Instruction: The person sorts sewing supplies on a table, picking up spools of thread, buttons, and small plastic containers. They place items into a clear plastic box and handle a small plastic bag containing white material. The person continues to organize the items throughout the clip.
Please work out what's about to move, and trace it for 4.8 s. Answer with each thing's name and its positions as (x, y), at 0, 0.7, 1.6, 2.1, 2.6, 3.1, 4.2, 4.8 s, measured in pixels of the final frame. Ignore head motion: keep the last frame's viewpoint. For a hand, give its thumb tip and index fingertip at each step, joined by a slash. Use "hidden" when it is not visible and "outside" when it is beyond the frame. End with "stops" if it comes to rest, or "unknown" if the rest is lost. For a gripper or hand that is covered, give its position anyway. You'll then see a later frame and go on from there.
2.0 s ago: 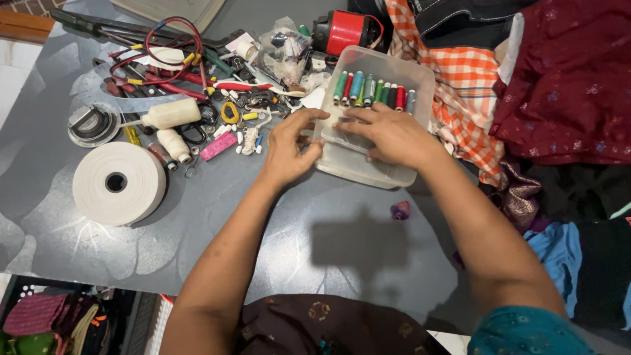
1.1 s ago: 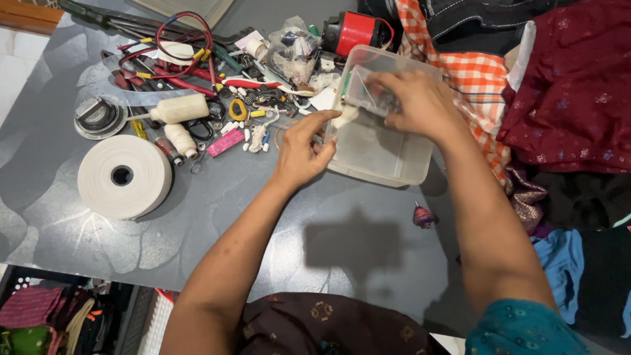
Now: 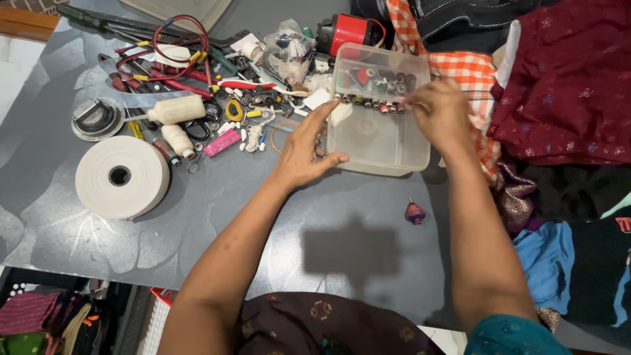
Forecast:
large clear plastic box: (380, 110) (382, 109) (391, 95) (397, 94) (405, 94) stops
small clear container of bobbins: (375, 89) (367, 85) (390, 72) stops
narrow clear plastic packet: (289, 124) (289, 124) (289, 124) (289, 124) (289, 124) (299, 123) (308, 133) hidden
left hand: (349, 159)/(335, 100) (352, 159)/(331, 100) (388, 236)/(418, 220) (339, 171)/(351, 162) (271, 125)/(270, 114) (289, 127)/(294, 109) (312, 138)/(304, 127) (281, 110)/(286, 100)
right hand: (412, 108)/(408, 97) (367, 114)/(357, 87) (369, 149)/(363, 113) (385, 138)/(387, 129) (376, 140)/(368, 132) (314, 135)/(327, 124) (323, 133)/(325, 122) (365, 102)/(371, 91)

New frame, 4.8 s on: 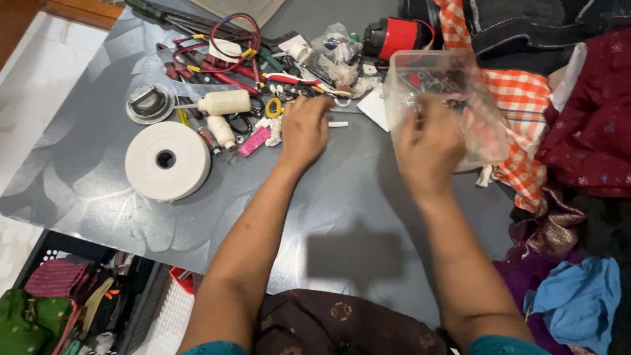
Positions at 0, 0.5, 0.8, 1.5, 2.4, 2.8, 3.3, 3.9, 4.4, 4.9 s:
red and white toothbrush: (304, 84) (304, 84) (304, 84) (304, 84) (314, 95) (304, 94) (268, 120) stops
small clear bag of dark fasteners: (322, 66) (322, 66) (322, 66) (322, 66) (322, 66) (322, 66) (322, 66) (322, 66) (321, 60) (294, 66)
knotted plastic bag of whitish buttons: (342, 75) (342, 75) (342, 75) (342, 75) (342, 75) (342, 75) (354, 76) (338, 114) (340, 121) (340, 121)
short white chalk stick: (338, 124) (338, 124) (338, 124) (334, 125) (349, 139) stops
left hand: (325, 116)/(331, 107) (328, 122)/(332, 117) (326, 122)/(330, 116) (342, 126)/(337, 99) (296, 90)/(298, 81) (286, 102)/(287, 96) (343, 82)/(351, 58) (319, 110)/(322, 105) (324, 67)/(316, 60) (351, 68)/(351, 44)
right hand: (411, 115)/(419, 105) (413, 150)/(415, 143) (412, 149)/(416, 140) (347, 131)/(343, 115) (369, 111)/(373, 95) (364, 116)/(367, 88) (361, 118)/(369, 86) (337, 122)/(334, 106) (346, 112)/(344, 112) (351, 114)/(356, 97)

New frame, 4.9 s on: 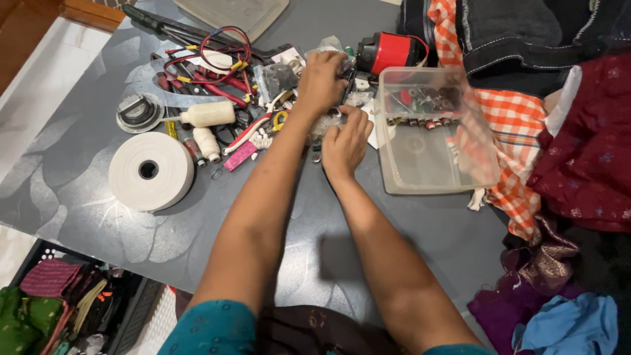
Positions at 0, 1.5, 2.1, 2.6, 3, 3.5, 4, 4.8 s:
crumpled clear plastic bag: (330, 51) (308, 127) (332, 95) (327, 103) (348, 106) stops
bundle of navy and white fabric scraps: hidden (299, 116) (205, 89) (239, 86) stops
knotted plastic bag of whitish buttons: (323, 126) (323, 126) (323, 126) (309, 135) (302, 126) (293, 123) (300, 122) (300, 120)
left hand: (340, 79)/(341, 55) (309, 133)/(301, 111) (224, 108)/(201, 72) (307, 123)/(306, 115) (296, 107)/(297, 110) (282, 108)/(291, 110) (282, 119)/(290, 108) (304, 125)/(289, 91)
right hand: (338, 127)/(343, 110) (325, 129)/(319, 121) (362, 115)/(355, 103) (349, 120)/(338, 106) (301, 132)/(312, 114) (313, 129)/(315, 99) (305, 131)/(306, 116) (313, 130)/(319, 114)

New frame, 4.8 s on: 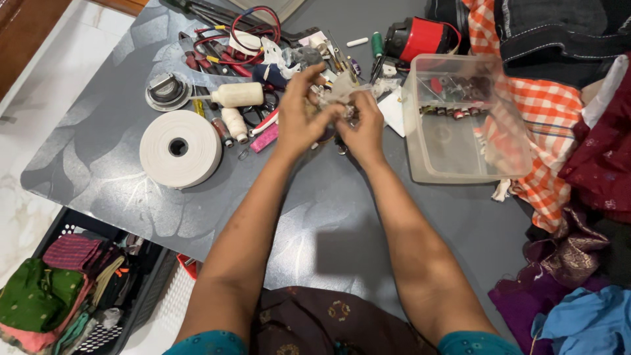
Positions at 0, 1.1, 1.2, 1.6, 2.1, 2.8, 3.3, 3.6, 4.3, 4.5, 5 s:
knotted plastic bag of whitish buttons: (337, 101) (337, 103) (332, 105) (333, 111) (335, 111) (335, 113) (338, 107) (347, 107) (345, 109) (347, 107) (339, 110)
left hand: (336, 108)/(323, 75) (331, 104)/(319, 94) (338, 114)/(324, 97) (324, 107)/(322, 102) (326, 104)/(327, 98) (333, 116)/(329, 113) (321, 95)/(313, 91) (332, 108)/(332, 102) (334, 108)/(331, 103) (334, 107)/(329, 101) (330, 110)/(327, 99)
right hand: (341, 116)/(348, 99) (347, 104)/(347, 97) (349, 103)/(348, 97) (344, 108)/(343, 101) (342, 110)/(346, 106) (338, 113)/(343, 109) (342, 110)/(347, 100) (342, 111)/(351, 100) (342, 115)/(348, 101) (346, 118)/(353, 100) (342, 105)/(345, 97)

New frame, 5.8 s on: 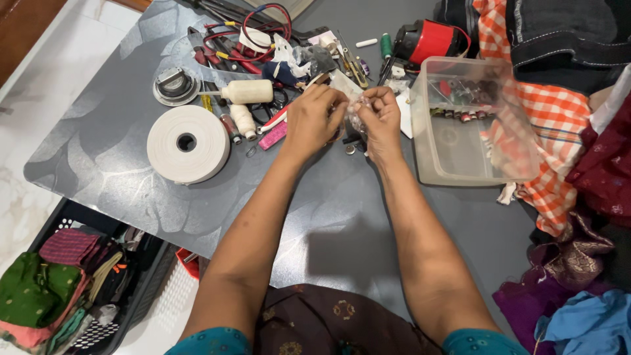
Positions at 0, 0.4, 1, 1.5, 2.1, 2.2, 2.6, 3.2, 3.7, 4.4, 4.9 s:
knotted plastic bag of whitish buttons: (357, 112) (353, 113) (350, 115) (352, 117) (337, 129) (338, 128) (358, 116) (356, 115) (346, 116) (357, 113) (351, 110)
left hand: (344, 108)/(341, 102) (340, 113)/(335, 105) (337, 105)/(339, 95) (341, 111)/(345, 105) (340, 106)/(337, 103) (338, 102)/(333, 93) (348, 110)/(347, 104) (341, 112)/(336, 112) (331, 97)/(325, 97) (341, 112)/(336, 108) (327, 98)/(327, 92)
right hand: (357, 105)/(367, 95) (350, 108)/(358, 98) (358, 106)/(367, 96) (355, 104)/(365, 100) (338, 124)/(351, 107) (342, 118)/(357, 105) (357, 103)/(373, 99) (350, 108)/(361, 102) (347, 105)/(363, 100) (349, 109)/(363, 100) (351, 105)/(370, 98)

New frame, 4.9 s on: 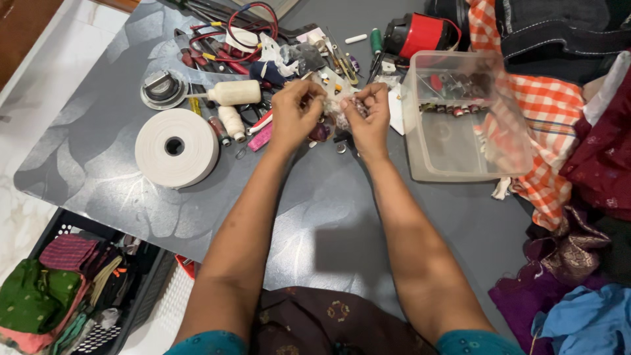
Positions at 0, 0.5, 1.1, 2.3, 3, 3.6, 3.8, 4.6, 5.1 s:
knotted plastic bag of whitish buttons: (342, 107) (346, 109) (341, 104) (343, 110) (337, 105) (330, 102) (331, 100) (333, 102) (334, 107)
left hand: (317, 96)/(317, 90) (329, 109)/(326, 102) (312, 92)/(312, 86) (318, 96)/(323, 89) (278, 70)/(280, 67) (322, 87)/(317, 81) (317, 85)/(314, 81) (321, 106)/(315, 97) (326, 112)/(319, 101)
right hand: (343, 103)/(361, 95) (340, 106)/(356, 97) (343, 105)/(360, 98) (344, 106)/(359, 99) (337, 107)/(353, 99) (339, 103)/(339, 85) (320, 117)/(326, 100) (330, 111)/(336, 97) (331, 114)/(339, 104)

